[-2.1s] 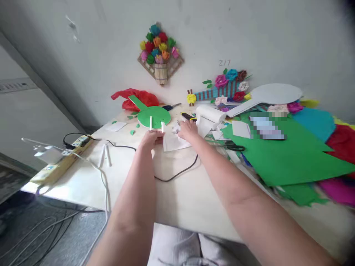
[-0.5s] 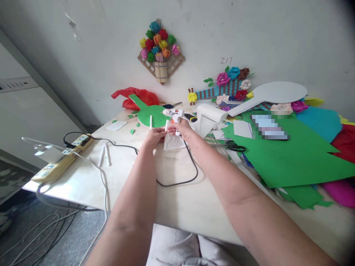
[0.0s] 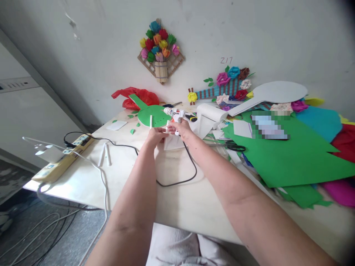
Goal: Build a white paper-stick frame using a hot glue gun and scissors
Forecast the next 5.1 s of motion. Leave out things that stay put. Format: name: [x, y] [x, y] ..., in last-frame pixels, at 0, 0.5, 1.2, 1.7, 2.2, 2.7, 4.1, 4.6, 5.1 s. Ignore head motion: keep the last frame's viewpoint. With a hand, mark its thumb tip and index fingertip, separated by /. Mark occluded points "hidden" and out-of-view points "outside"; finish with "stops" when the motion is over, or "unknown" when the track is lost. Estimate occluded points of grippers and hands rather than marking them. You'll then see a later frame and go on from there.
white hot glue gun: [176, 115] [178, 117] [184, 116] [184, 118] stops
right hand: [169, 123]/[171, 121] [171, 123]/[174, 122] [178, 122]/[179, 124] [178, 126]/[181, 129] [178, 127]/[182, 129] stops

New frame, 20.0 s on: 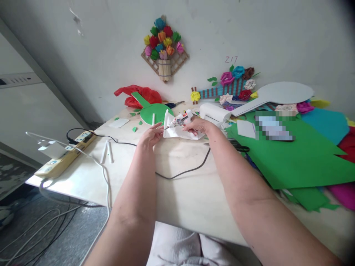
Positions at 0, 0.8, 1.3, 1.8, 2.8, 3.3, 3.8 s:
white hot glue gun: [184, 118] [178, 139] [174, 140] [180, 139] stops
white tissue sheet with rolled end: [174, 131] [173, 124] [177, 120] [177, 122] [182, 124] [177, 121] [182, 121]
left hand: [163, 131]/[162, 122] [164, 126]/[162, 117] [166, 124]/[164, 116] [170, 124]/[166, 116] [173, 126]/[170, 117] [170, 124]/[165, 118] [175, 122]/[170, 117]
right hand: [182, 130]/[186, 129] [186, 144]/[184, 142] [178, 139]/[179, 132] [185, 124]/[184, 119] [179, 109]/[172, 106] [172, 129]/[174, 134] [175, 125]/[179, 130]

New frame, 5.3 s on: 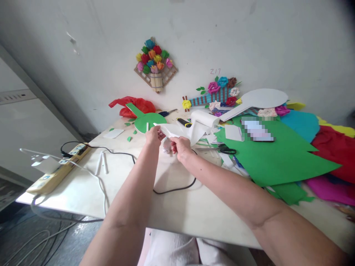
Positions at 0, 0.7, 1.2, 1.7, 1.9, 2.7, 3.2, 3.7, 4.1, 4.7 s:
left hand: [161, 127]/[159, 126] [159, 128]/[159, 128] [159, 127]/[158, 126] [158, 127]/[156, 126] [157, 126]/[157, 126] [168, 131]/[167, 133] [166, 131]/[165, 132] [156, 129]/[158, 129] [156, 124]/[159, 128] [164, 129]/[164, 131]
right hand: [171, 138]/[175, 141] [169, 143]/[170, 144] [167, 138]/[166, 141] stops

